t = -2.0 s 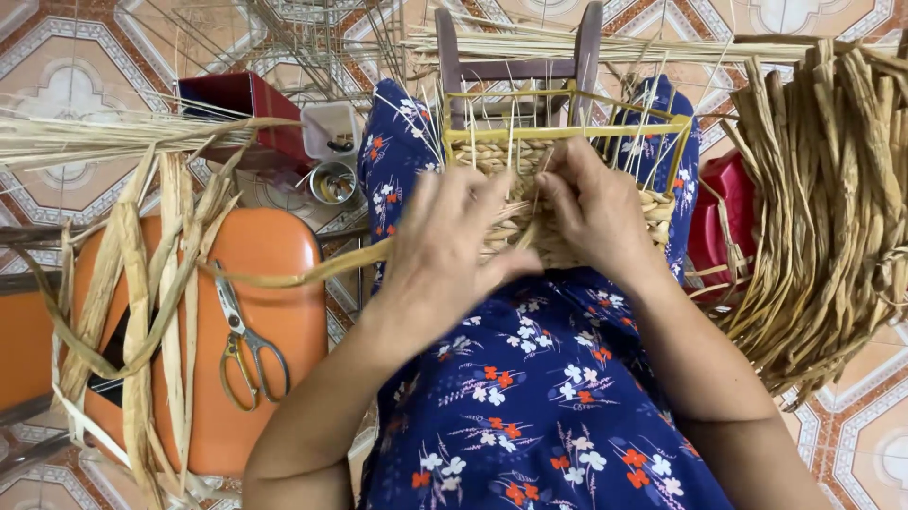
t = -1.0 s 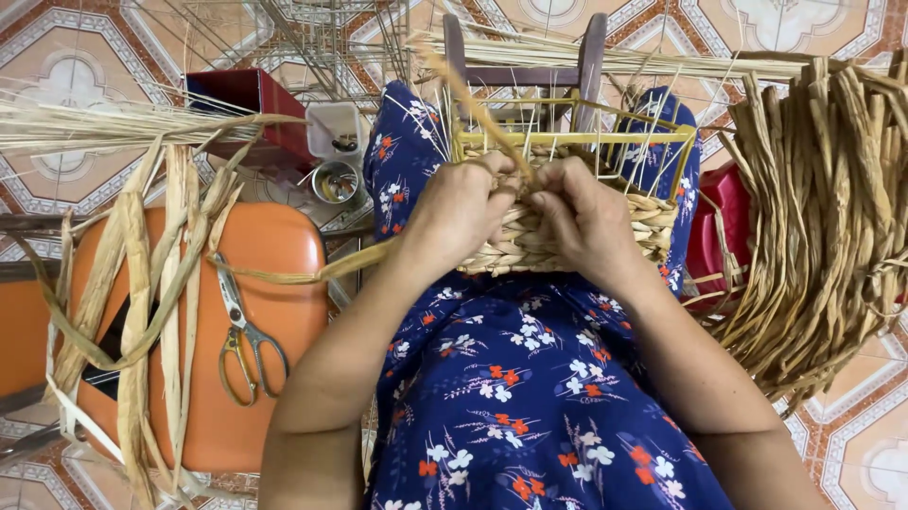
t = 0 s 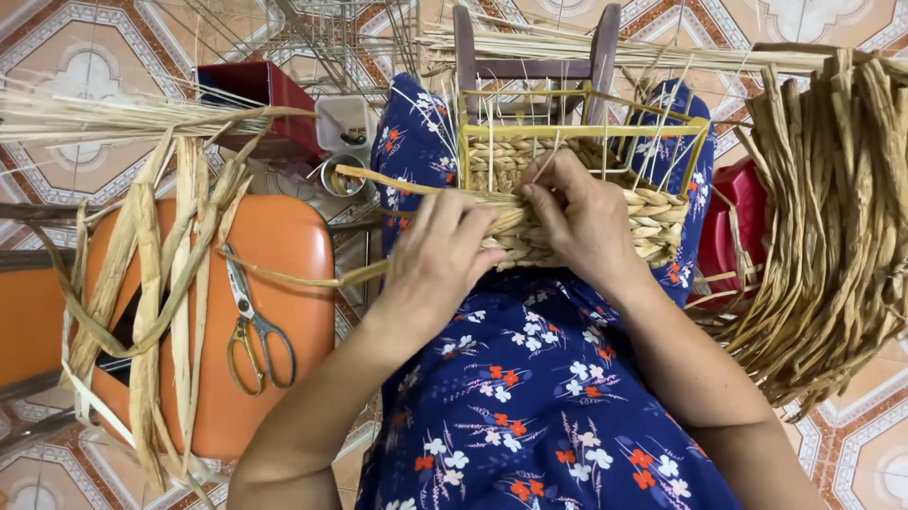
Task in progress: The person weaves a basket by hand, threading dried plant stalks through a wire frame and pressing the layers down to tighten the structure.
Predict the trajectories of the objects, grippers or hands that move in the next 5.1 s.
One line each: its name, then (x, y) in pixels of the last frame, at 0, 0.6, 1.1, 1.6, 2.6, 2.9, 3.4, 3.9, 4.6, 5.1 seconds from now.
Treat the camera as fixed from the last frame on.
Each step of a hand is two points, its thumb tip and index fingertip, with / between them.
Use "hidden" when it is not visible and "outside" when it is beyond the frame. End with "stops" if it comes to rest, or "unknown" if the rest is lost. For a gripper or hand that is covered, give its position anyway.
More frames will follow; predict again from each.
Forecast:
dried weaving stalk: (362, 273) (338, 222) (402, 123) (326, 213) (300, 236) (309, 249) (405, 279) (408, 288) (415, 306) (415, 306)
left hand: (498, 247)/(489, 212) (486, 218)/(482, 190) (480, 180)/(480, 190) (525, 200)/(500, 163) (444, 226)/(434, 208) (484, 230)/(466, 218) (470, 177)/(485, 157) (470, 183)/(484, 169) (442, 183)/(449, 174) (391, 180)/(400, 171)
right hand: (529, 188)/(535, 178) (515, 209)/(514, 177) (514, 188)/(522, 170) (510, 193)/(497, 173) (483, 218)/(479, 188) (497, 185)/(510, 163) (485, 185)/(491, 176) (479, 188)/(481, 177) (529, 221)/(517, 202) (534, 221)/(517, 204)

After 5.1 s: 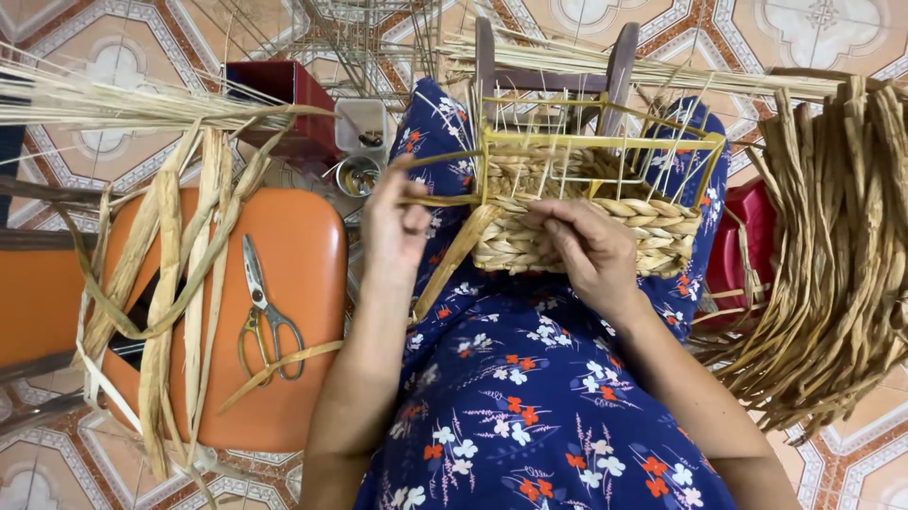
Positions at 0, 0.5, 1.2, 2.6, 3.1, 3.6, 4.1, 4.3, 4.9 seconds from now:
woven basket on yellow wire frame: (593, 187) (597, 189) (603, 184) (570, 161) (545, 174) (543, 173) (541, 170) (541, 170) (534, 172)
dried weaving stalk: (428, 297) (411, 299) (376, 202) (579, 171) (570, 186) (559, 129) (524, 92) (536, 143) (492, 176)
left hand: (411, 176)/(419, 168) (349, 221)/(344, 224) (482, 185)/(469, 179) (454, 150)/(447, 134) (444, 188)/(422, 160) (639, 208)/(647, 193) (688, 213)/(712, 186) (642, 181)/(668, 144) (646, 218)/(639, 191)
right hand: (551, 222)/(536, 204) (520, 211)/(515, 178) (516, 186)/(516, 164) (730, 179)/(741, 168) (687, 197)/(699, 166) (679, 185)/(688, 172) (683, 177)/(678, 167) (673, 185)/(671, 171) (691, 173)/(694, 165)

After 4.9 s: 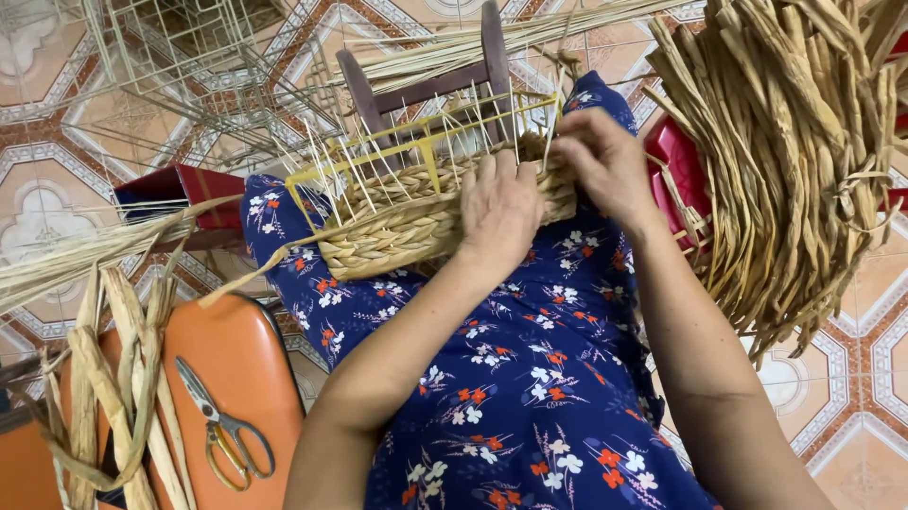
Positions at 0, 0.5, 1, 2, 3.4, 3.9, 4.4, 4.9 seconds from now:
dried weaving stalk: (376, 218) (370, 228) (372, 250) (376, 274) (363, 277) stops
long dried plant stalk: hidden hidden hidden hidden (618, 127) (329, 236) (305, 245) (282, 254)
left hand: (540, 199)/(523, 177) (531, 178)/(513, 165) (535, 181)/(533, 182) (462, 214)/(458, 203) (505, 187)/(508, 159) (28, 238)/(37, 223) unknown
right hand: (562, 143)/(562, 134) (528, 164)/(527, 146) (538, 158)/(536, 151) (530, 152)/(534, 148) (668, 174)/(674, 168) (591, 230)/(579, 214) (639, 158)/(630, 150) (543, 160)/(549, 155)

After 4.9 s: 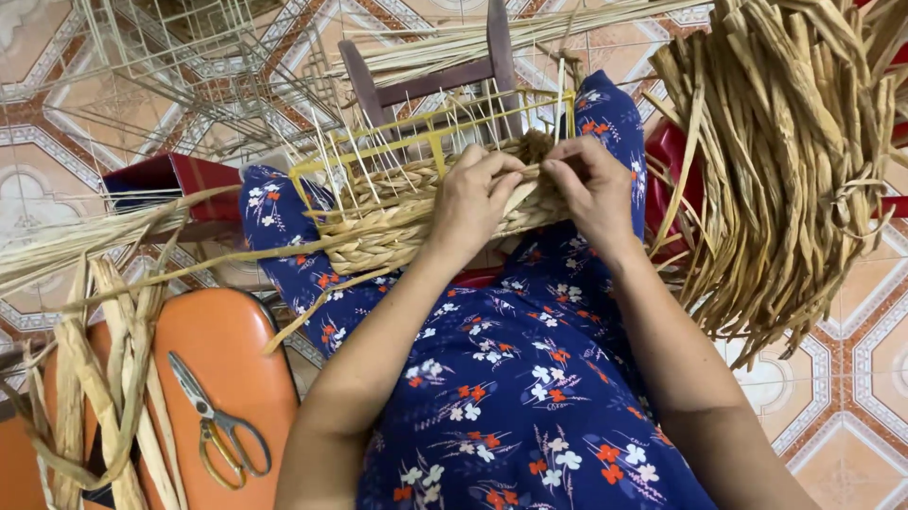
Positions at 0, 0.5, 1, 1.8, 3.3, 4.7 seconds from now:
dried weaving stalk: (362, 278) (362, 278) (362, 278) (368, 168) (356, 197) (351, 236)
long dried plant stalk: (284, 252) (295, 245) (287, 258) (275, 278) (320, 300) (471, 247)
left hand: (522, 175)/(520, 165) (532, 180)/(520, 163) (519, 226)/(513, 160) (492, 168)/(491, 175) (496, 196)/(487, 182) (488, 172)/(491, 174)
right hand: (548, 163)/(554, 158) (553, 194)/(557, 185) (530, 139)/(540, 135) (515, 159)/(518, 148) (500, 167)/(507, 158) (498, 151)/(494, 152)

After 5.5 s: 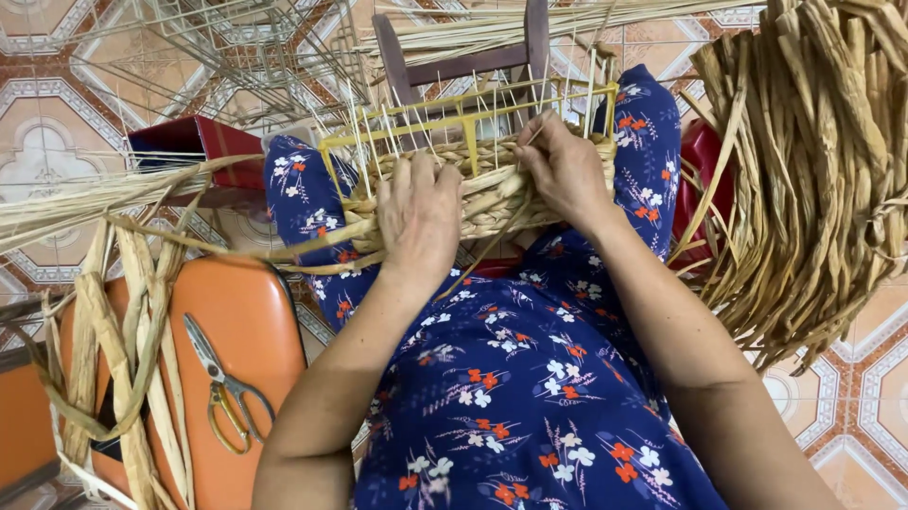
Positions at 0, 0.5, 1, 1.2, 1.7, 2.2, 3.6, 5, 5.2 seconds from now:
dried weaving stalk: (348, 234) (363, 227) (450, 99) (459, 123) (387, 151) (377, 188) (465, 262) (475, 261) (475, 261)
long dried plant stalk: (319, 266) (307, 252) (304, 229) (307, 257) (327, 272) (331, 277) (450, 291) stops
left hand: (472, 190)/(458, 181) (479, 197)/(474, 183) (502, 181)/(485, 169) (494, 155)/(497, 164) (495, 187)/(485, 146) (487, 209)/(484, 157) (465, 156)/(469, 150) (418, 205)/(432, 200) (361, 219)/(382, 217)
right hand: (521, 148)/(530, 141) (525, 165)/(522, 148) (503, 160)/(505, 146) (510, 157)/(512, 137) (508, 167)/(497, 157) (510, 150)/(514, 139) (490, 181)/(484, 170) (621, 160)/(616, 147) (625, 160)/(622, 147)

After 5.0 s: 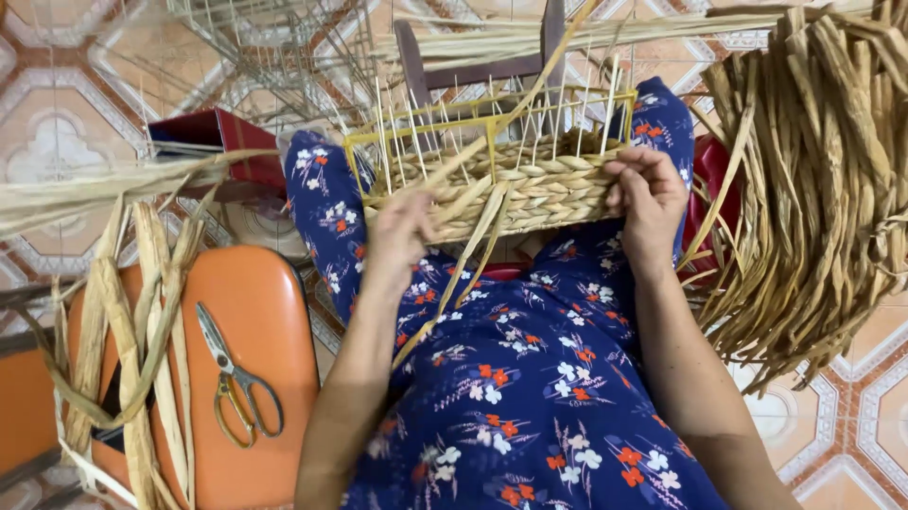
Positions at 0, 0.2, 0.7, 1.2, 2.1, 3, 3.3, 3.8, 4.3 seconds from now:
dried weaving stalk: (480, 262) (480, 262) (480, 262) (492, 257) (511, 202) (436, 138) (481, 122) (385, 202) (367, 203)
long dried plant stalk: (451, 286) (451, 286) (451, 286) (456, 290) hidden (324, 241) (342, 269) (347, 291) (353, 283)
left hand: (427, 204)/(442, 199) (371, 214)/(392, 213) (274, 237)/(291, 232) (508, 223)/(478, 181) (513, 227)/(481, 199) (479, 203)/(470, 169) (473, 173)/(472, 187) (470, 194)/(466, 173) (457, 220)/(463, 178)
right hand: (629, 167)/(624, 154) (633, 167)/(630, 154) (632, 167)/(628, 155) (571, 163)/(562, 155) (548, 166)/(541, 156) (487, 183)/(492, 173) (498, 170)/(499, 156) (490, 180)/(478, 168) (492, 162)/(495, 154)

